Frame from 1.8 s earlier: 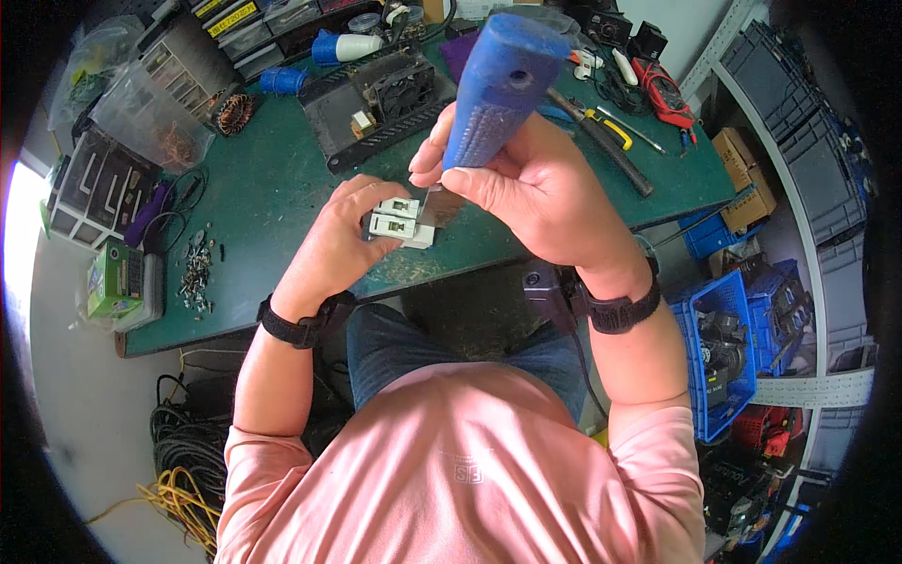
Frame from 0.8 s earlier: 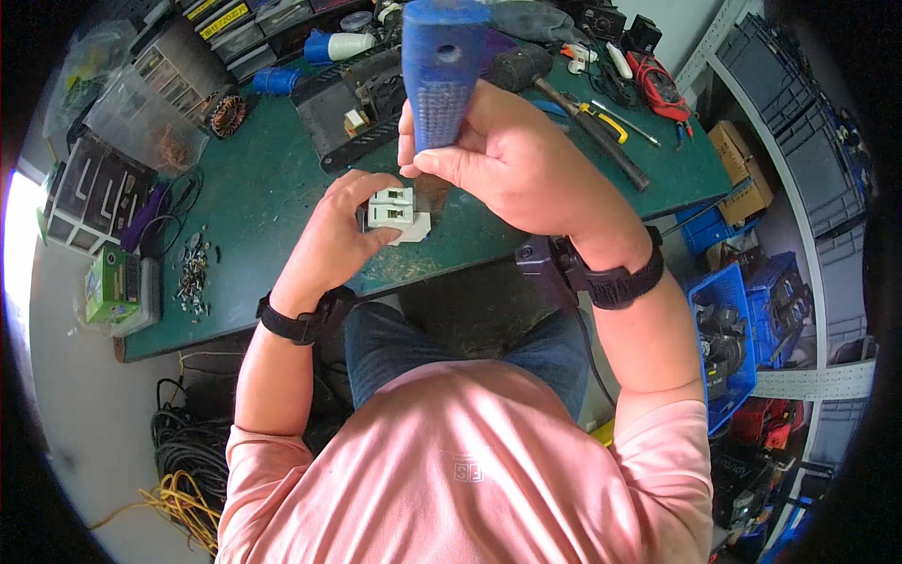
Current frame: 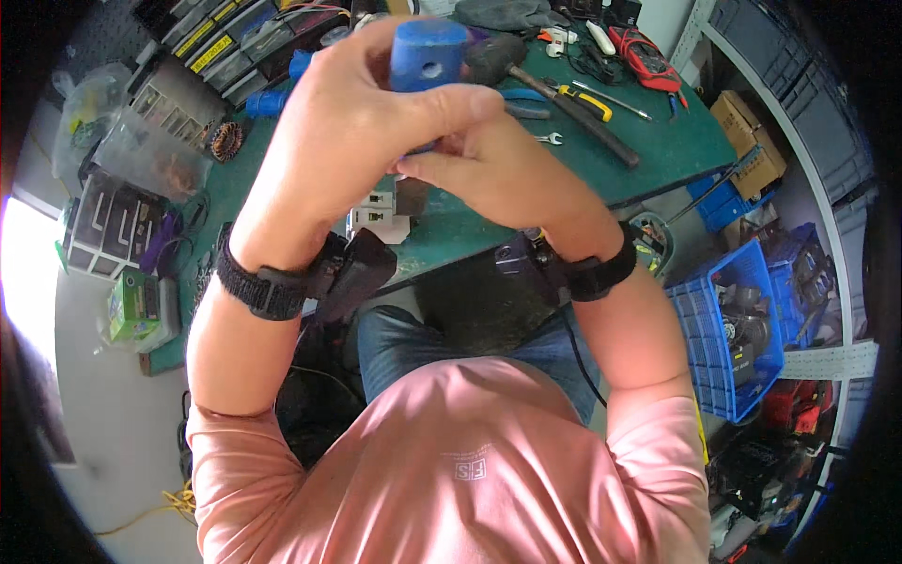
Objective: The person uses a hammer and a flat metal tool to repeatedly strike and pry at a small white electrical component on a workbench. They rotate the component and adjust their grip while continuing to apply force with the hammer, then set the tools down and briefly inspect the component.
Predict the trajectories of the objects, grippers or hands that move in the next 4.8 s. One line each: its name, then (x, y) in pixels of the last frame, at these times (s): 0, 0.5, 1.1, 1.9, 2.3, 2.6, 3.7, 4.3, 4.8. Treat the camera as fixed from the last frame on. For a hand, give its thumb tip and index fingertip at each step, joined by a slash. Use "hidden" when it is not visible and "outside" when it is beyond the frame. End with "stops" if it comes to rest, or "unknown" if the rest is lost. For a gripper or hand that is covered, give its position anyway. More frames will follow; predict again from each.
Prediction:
blue-handled flat metal scraper: (426, 76) (402, 52) (422, 62) (454, 104) (446, 104) (440, 116) (221, 117) (255, 108) (259, 113)
black rubber mallet: (505, 62) (499, 61) (482, 44) outside (825, 113) (513, 8) (544, 25) (547, 28) (544, 38)
left hand: (482, 108)/(458, 58) (463, 73)/(448, 88) (489, 95)/(460, 102) (510, 140)/(470, 137) (507, 138)/(475, 138) (491, 142)/(461, 147) (276, 84)/(273, 128) (313, 83)/(303, 123) (315, 88)/(305, 127)
right hand: (395, 165)/(387, 122) (554, 107)/(555, 99) (574, 87)/(581, 86) (739, 149)/(704, 126) (834, 127)/(787, 86) (736, 180)/(714, 127) (675, 183)/(668, 153) (678, 193)/(673, 161) (672, 200)/(665, 169)

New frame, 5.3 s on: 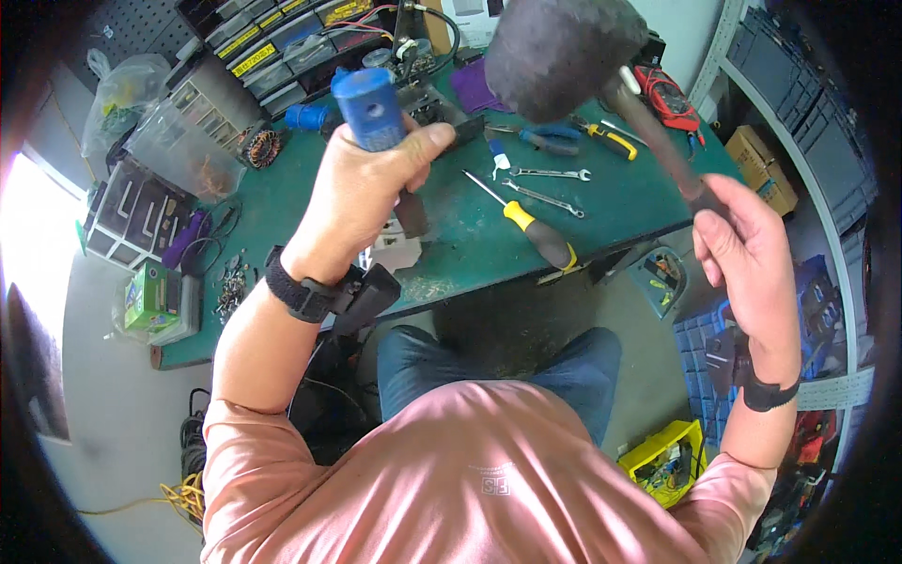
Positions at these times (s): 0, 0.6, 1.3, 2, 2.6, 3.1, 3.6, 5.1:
blue-handled flat metal scraper: (378, 130) (505, 147) (493, 148) (174, 199) (253, 306) (574, 210) (564, 198) (511, 182)
black rubber mallet: (575, 56) (584, 43) (794, 146) (571, 94) (558, 94) (544, 102) stops
white circuit breaker: (393, 250) (393, 250) (393, 250) (393, 250) (393, 250) (393, 250) (393, 250) (370, 269)
left hand: (443, 129)/(422, 152) (532, 179)/(495, 184) (530, 180)/(503, 182) (160, 131)/(171, 176) (214, 260)/(257, 286) (544, 248)/(525, 226) (306, 231)/(281, 216) (392, 297)/(345, 239)
right hand: (697, 210)/(689, 182) (719, 206)/(705, 176) (776, 204)/(749, 172) (666, 172)/(670, 150) (618, 144)/(623, 127) (503, 362)/(512, 135) (616, 201)/(626, 180) (371, 299)/(383, 247)

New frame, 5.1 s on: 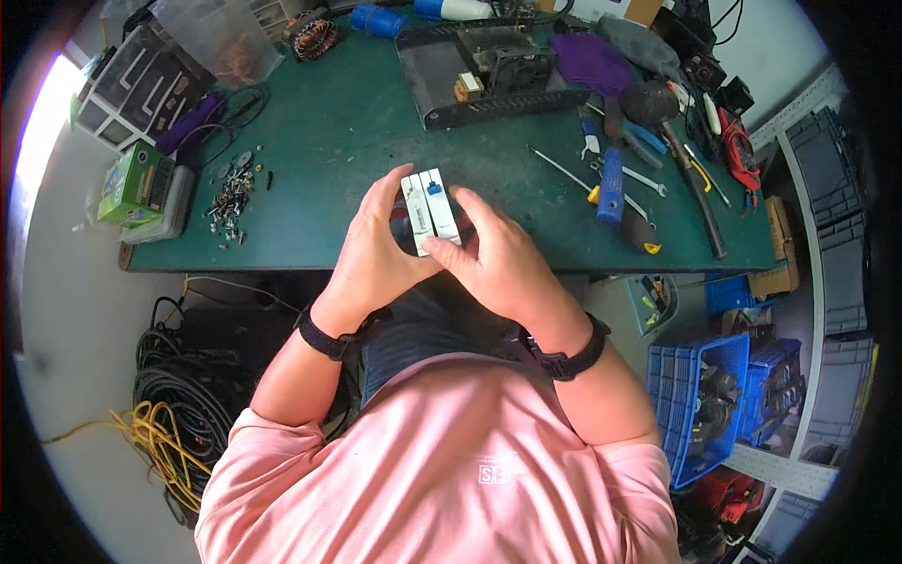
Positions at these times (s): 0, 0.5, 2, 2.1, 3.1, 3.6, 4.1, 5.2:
blue-handled flat metal scraper: (612, 172) (612, 172) (612, 172) (612, 172) (525, 46) (501, 66) (465, 51) (381, 19)
left hand: (445, 251)/(407, 167) (442, 261)/(424, 168) (442, 253)/(389, 164) (445, 252)/(392, 165) (443, 246)/(409, 165) (446, 249)/(411, 167) (448, 248)/(412, 164) (452, 15)/(433, 32)
right hand: (429, 249)/(454, 190) (438, 261)/(440, 160) (629, 212)/(626, 181) (629, 206)/(620, 176) (577, 23)/outside (521, 70)/(489, 31) (481, 66)/(462, 33) (577, 48)/(575, 23)

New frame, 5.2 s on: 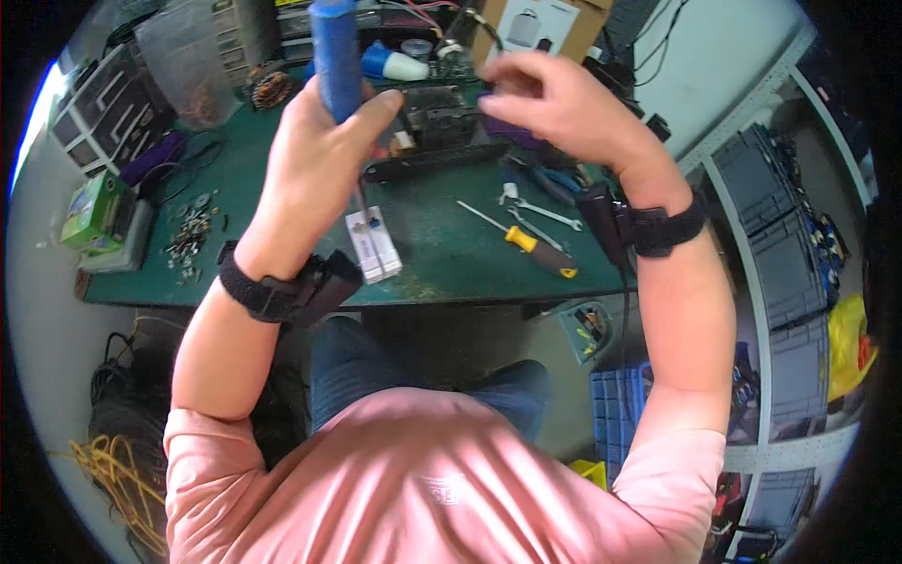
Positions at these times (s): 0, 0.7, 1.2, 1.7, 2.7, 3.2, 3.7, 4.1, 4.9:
blue-handled flat metal scraper: (341, 90) (355, 95) (369, 102) (371, 94) (361, 87) (373, 89) (383, 90) (362, 97) (359, 96)
black rubber mallet: hidden (568, 150) outside outside hidden hidden hidden hidden outside
left hand: (395, 91)/(379, 104) (413, 106)/(384, 117) (423, 117)/(396, 120) (417, 114)/(391, 118) (419, 97)/(387, 108) (422, 102)/(399, 108) (430, 107)/(405, 111) (413, 105)/(384, 115) (407, 103)/(383, 116)
right hand: (491, 112)/(493, 89) (605, 185)/(608, 182) (662, 61)/(647, 53) outside unknown

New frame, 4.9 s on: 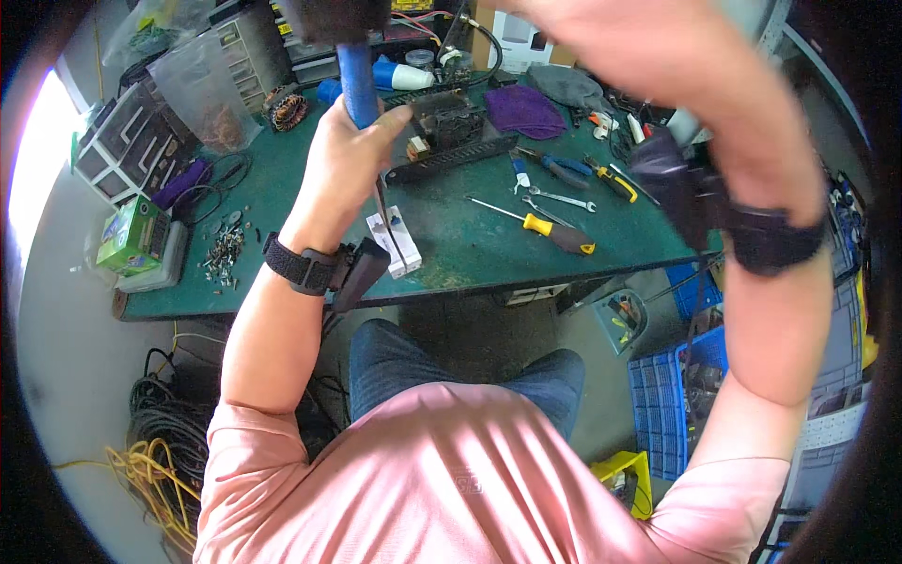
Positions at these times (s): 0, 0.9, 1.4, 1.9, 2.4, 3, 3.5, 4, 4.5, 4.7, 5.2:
blue-handled flat metal scraper: (362, 107) (282, 138) (302, 135) (315, 129) (287, 109) (268, 121) (260, 126) (263, 128) (254, 134) (251, 136) (248, 140)
black rubber mallet: (338, 17) (567, 101) (566, 122) stops
white circuit breaker: (395, 241) (395, 241) (395, 241) (395, 241) (385, 235) (374, 232) (374, 232) (382, 237) (377, 237) (375, 233) (371, 231)
left hand: (405, 108)/(386, 122) (330, 129)/(313, 138) (348, 127)/(331, 140) (362, 121)/(344, 137) (323, 101)/(315, 111) (297, 107)/(291, 115) (290, 114)/(285, 123) (294, 115)/(287, 124) (286, 118)/(277, 128) (283, 120)/(273, 130) (277, 122)/(272, 132)
right hand: outside (617, 132)/(621, 121) (604, 147)/(608, 140) (601, 148)/(602, 134) (493, 286)/(496, 265) (404, 254)/(400, 222) (400, 254)/(399, 230) (406, 259)/(404, 235) (405, 259)/(405, 235) (404, 255)/(406, 232) (391, 269)/(402, 231)

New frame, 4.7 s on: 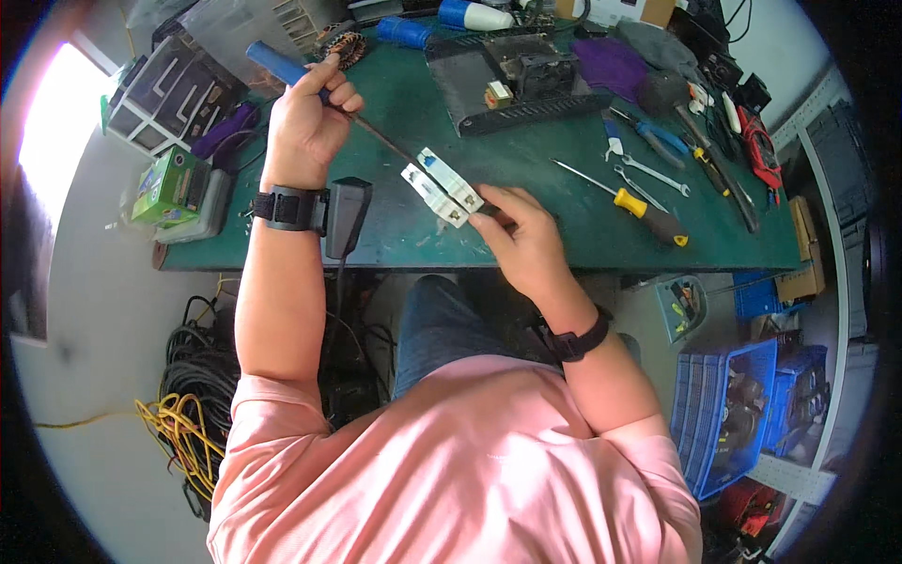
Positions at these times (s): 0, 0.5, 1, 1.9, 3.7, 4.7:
blue-handled flat metal scraper: (293, 75) (290, 80) (312, 87) (420, 158) (454, 201) (435, 178)
white circuit breaker: (443, 188) (436, 186) (446, 201) (500, 198) (473, 191) (486, 198)
left hand: (332, 56)/(320, 67) (325, 58)/(319, 70) (364, 60)/(348, 75) (476, 211)/(444, 166) (464, 228)/(472, 167) (464, 207)/(451, 181)
right hand: (475, 220)/(479, 191) (459, 235)/(475, 190) (453, 237)/(474, 169) (491, 226)/(517, 165) (480, 230)/(492, 166) (495, 241)/(505, 199)

